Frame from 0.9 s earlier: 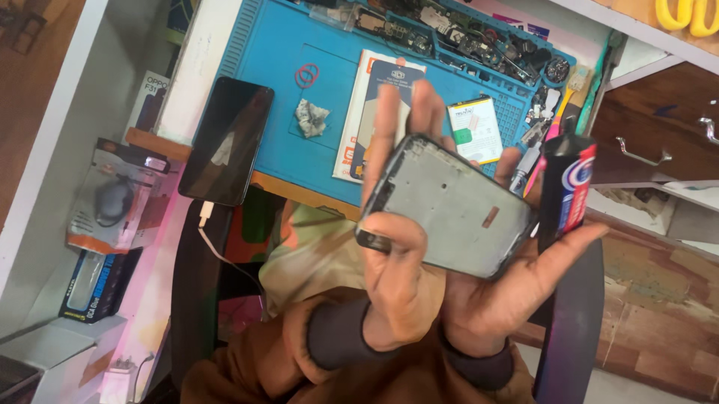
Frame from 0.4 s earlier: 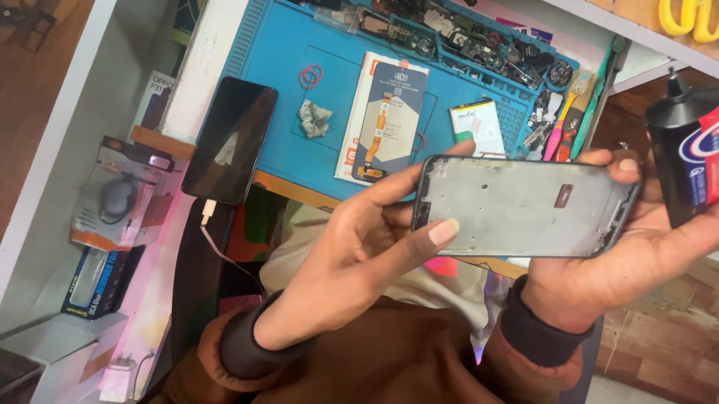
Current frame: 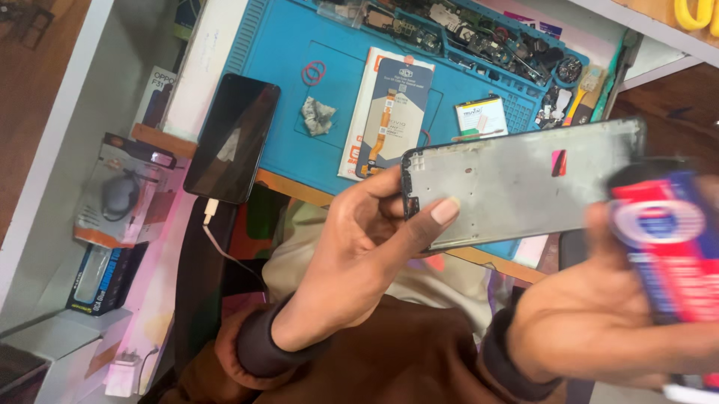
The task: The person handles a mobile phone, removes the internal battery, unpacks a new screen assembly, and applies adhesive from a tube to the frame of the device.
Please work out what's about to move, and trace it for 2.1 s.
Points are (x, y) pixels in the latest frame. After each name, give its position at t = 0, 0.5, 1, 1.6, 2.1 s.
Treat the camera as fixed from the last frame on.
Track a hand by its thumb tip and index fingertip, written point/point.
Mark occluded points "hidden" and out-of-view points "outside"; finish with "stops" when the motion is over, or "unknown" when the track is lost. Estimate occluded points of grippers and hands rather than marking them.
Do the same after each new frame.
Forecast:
phone frame with grey metal plate: (524, 185) (511, 177) (516, 182) stops
black, red and blue adhesive tube: (668, 258) (532, 273) (529, 274) stops
right hand: (718, 310)/(684, 226) (561, 299)/(562, 228) (561, 306)/(561, 228) (558, 310)/(556, 232) (558, 306)/(556, 231)

